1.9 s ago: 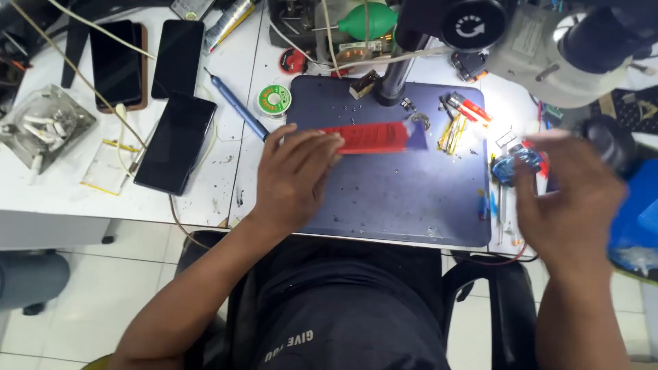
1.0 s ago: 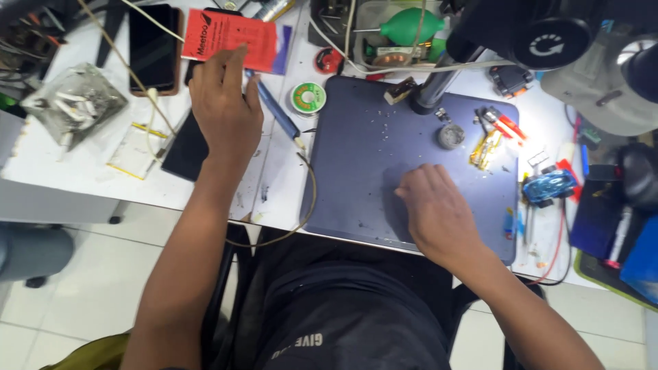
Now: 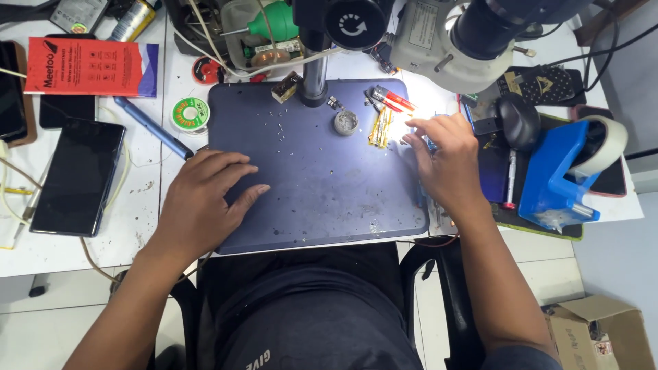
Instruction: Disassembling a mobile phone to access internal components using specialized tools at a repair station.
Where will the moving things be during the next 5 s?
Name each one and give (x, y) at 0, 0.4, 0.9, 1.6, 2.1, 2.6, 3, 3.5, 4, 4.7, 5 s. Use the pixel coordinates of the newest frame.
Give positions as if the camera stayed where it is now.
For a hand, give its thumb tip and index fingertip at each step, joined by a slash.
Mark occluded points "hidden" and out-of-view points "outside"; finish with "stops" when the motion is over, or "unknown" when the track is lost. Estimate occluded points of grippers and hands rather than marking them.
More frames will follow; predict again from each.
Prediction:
black phone with exposed battery: (8, 90) (8, 90) (8, 90) (8, 90) (8, 90) outside outside (51, 35) (195, 98) (267, 166) (269, 168)
white charging cable: outside outside outside hidden hidden hidden (8, 150) (28, 165) (120, 231) (240, 252) (240, 255)
left hand: (266, 188)/(255, 169) (290, 211)/(254, 142) (297, 192)/(277, 189) (341, 129)/(327, 128) outside outside outside (48, 51)/outside (155, 117)/(156, 38) (270, 134)/(277, 114) (271, 139)/(279, 117)
right hand: (409, 133)/(407, 129) (372, 167)/(375, 158) (346, 181)/(346, 171) (380, 161)/(376, 152) (365, 163)/(364, 159) (358, 170)/(355, 166) (357, 170)/(354, 164) (357, 174)/(353, 167) (355, 177)/(352, 170) (289, 175)/(284, 164) (290, 177)/(285, 167)

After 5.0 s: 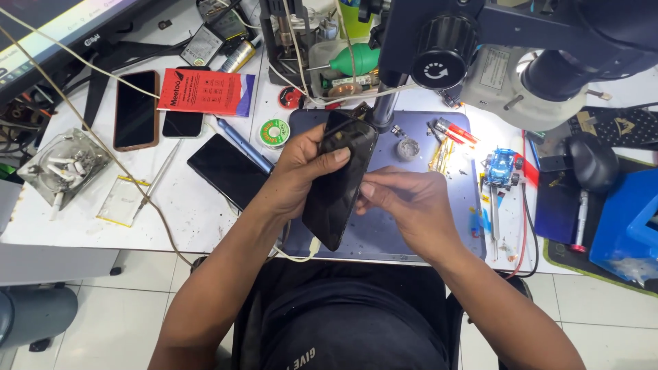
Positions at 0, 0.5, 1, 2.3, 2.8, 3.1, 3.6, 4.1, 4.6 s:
black phone with exposed battery: (339, 181) (338, 183) (336, 182) (334, 183) (333, 184) (290, 153) (107, 168) (124, 173) (385, 201)
white charging cable: (313, 249) (313, 249) (315, 246) (314, 246) (315, 246) (307, 221) (268, 210) (249, 170) (310, 159)
left hand: (350, 155)/(356, 139) (349, 153)/(356, 137) (347, 153)/(354, 137) (348, 155)/(350, 143) (345, 150)/(346, 141) (305, 119)/(299, 107) (157, 104)/(142, 90) (30, 142)/(9, 112) (323, 206)/(336, 166)
right hand: (360, 189)/(355, 180) (359, 187)/(353, 181) (361, 185)/(355, 181) (362, 185)/(353, 179) (359, 184)/(351, 179) (337, 209)/(332, 193) (260, 221)/(263, 222) (270, 203)/(264, 169) (416, 202)/(413, 166)

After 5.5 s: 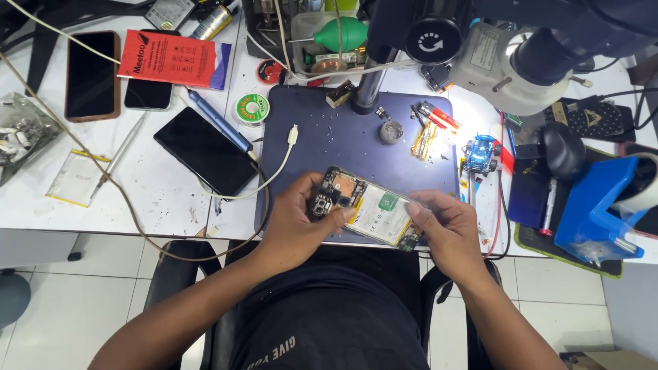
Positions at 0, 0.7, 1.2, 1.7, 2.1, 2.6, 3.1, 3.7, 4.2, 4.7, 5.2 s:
black phone with exposed battery: (370, 209) (364, 208) (370, 224) (362, 215) (361, 214) (364, 205) (235, 123) (169, 123) (190, 107) (184, 119) (184, 119)
gray and blue phone back cover: (532, 194) (532, 194) (532, 194) (532, 194) (532, 194) (532, 194) (532, 194) (535, 185) (555, 163) (406, 221) (370, 205)
left hand: (352, 209)/(341, 186) (352, 212)/(352, 188) (360, 224)/(360, 201) (351, 216)/(352, 193) (349, 216)/(350, 190) (358, 235)/(352, 194) (213, 153)/(211, 129) (184, 111)/(171, 118) (229, 115)/(213, 93) (378, 251)/(381, 198) (366, 235)/(358, 197)
right hand: (405, 205)/(400, 198) (387, 217)/(374, 213) (390, 211)/(373, 207) (384, 227)/(369, 200) (383, 229)/(371, 200) (353, 249)/(382, 184) (412, 225)/(416, 200) (543, 146)/(554, 157) (571, 200)/(573, 211) (443, 211)/(428, 200) (516, 173)/(515, 169)

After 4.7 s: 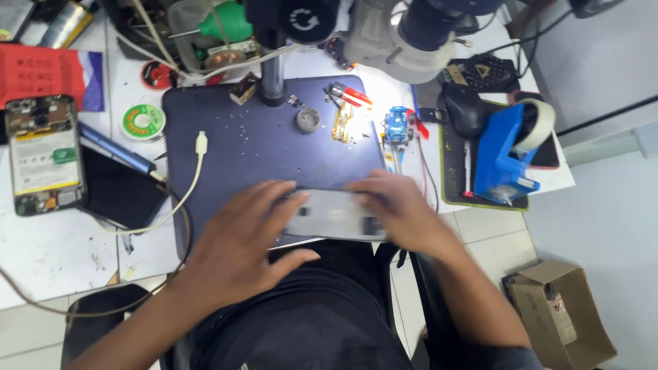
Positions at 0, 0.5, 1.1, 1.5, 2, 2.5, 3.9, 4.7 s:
red Meetoo packet: (49, 74) (49, 74) (49, 74) (6, 77) (5, 69) (38, 81) stops
white charging cable: (200, 146) (200, 146) (200, 146) (200, 146) (234, 232) hidden (104, 269) (104, 269)
gray and blue phone back cover: (331, 214) (291, 205) (295, 210) stops
blue corded rotary pen tool: (116, 150) (116, 150) (95, 132) (103, 140) (114, 149) (156, 186) (251, 329) (236, 337)
left hand: (311, 251)/(300, 198) (300, 235)/(283, 198) (138, 149)/(127, 149) (140, 139)/(94, 122) (111, 156)/(84, 146) (160, 227)/(143, 197) (321, 321)/(287, 337) (312, 335)/(270, 351)
right hand: (368, 193)/(352, 185) (426, 140)/(425, 136) (358, 177)/(357, 167) (348, 188)/(348, 183) (329, 209)/(327, 202) (208, 199)/(198, 182) (338, 316)/(344, 326) (315, 335)/(338, 337)

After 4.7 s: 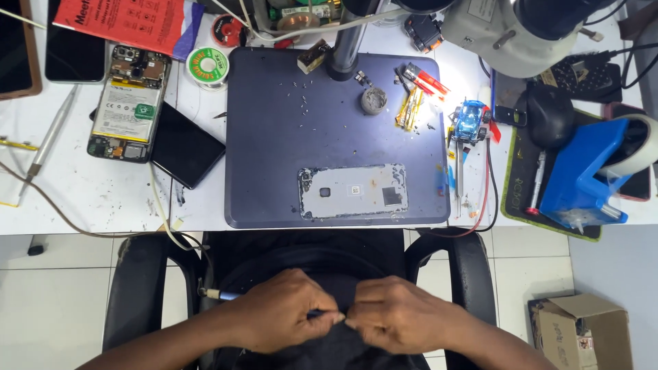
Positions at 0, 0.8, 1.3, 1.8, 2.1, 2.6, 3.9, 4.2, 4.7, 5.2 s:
gray and blue phone back cover: (353, 191) (353, 191) (353, 191) (365, 185) (337, 183) (320, 174) (316, 178) stops
blue corded rotary pen tool: (267, 304) (300, 265) (388, 211) (438, 207) (423, 211) (373, 234) (375, 233) (377, 232) (375, 233) (366, 239)
left hand: (343, 321)/(300, 327) (356, 245)/(356, 269) (370, 136)/(407, 156) (359, 215)/(346, 160) (342, 182)/(320, 171) (322, 172)/(323, 133) (320, 177)/(322, 137) (323, 174)/(326, 158) (322, 172)/(329, 156) (323, 173)/(330, 172)
right hand: (347, 322)/(370, 329) (539, 165)/(535, 151) (395, 277)/(364, 244) (426, 252)/(408, 213) (412, 251)/(402, 228) (370, 245)/(368, 242) (372, 245)/(380, 252) (374, 243)/(384, 249) (369, 249)/(376, 252) (365, 252)/(375, 256)

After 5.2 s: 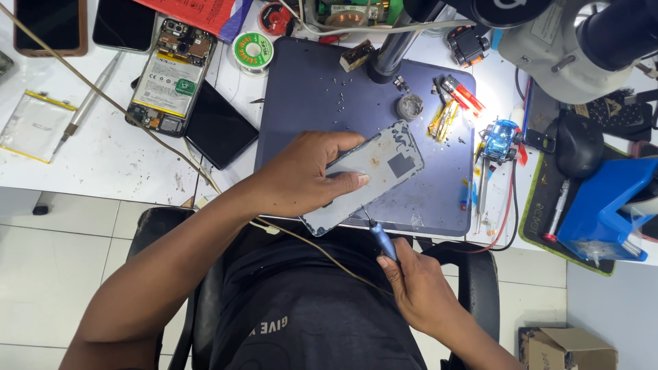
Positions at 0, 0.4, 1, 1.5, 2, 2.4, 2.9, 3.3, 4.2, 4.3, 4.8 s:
gray and blue phone back cover: (362, 178) (361, 177) (364, 180) (364, 182) (366, 182) (353, 202) (338, 206) (341, 207) (380, 140) (387, 137) (400, 94)
blue corded rotary pen tool: (388, 247) (394, 245) (383, 253) (382, 253) (384, 253) (428, 246) (408, 242) (401, 245) (434, 230) (426, 216) (440, 210)
left hand: (366, 176)/(372, 177) (367, 177)/(370, 176) (367, 177)/(370, 172) (369, 178)/(368, 181) (370, 176)/(374, 173) (372, 194)/(369, 169) (360, 200)/(363, 158) (365, 199)/(370, 162) (383, 149)/(383, 95) (394, 147)/(391, 105) (368, 137)/(368, 128)
right hand: (385, 259)/(394, 265) (386, 260)/(393, 266) (380, 265)/(387, 268) (378, 268)/(386, 270) (380, 270)/(380, 269) (422, 249)/(407, 228) (404, 248)/(398, 229) (396, 254)/(392, 234) (416, 226)/(407, 223) (403, 211)/(402, 210) (464, 194)/(426, 185)

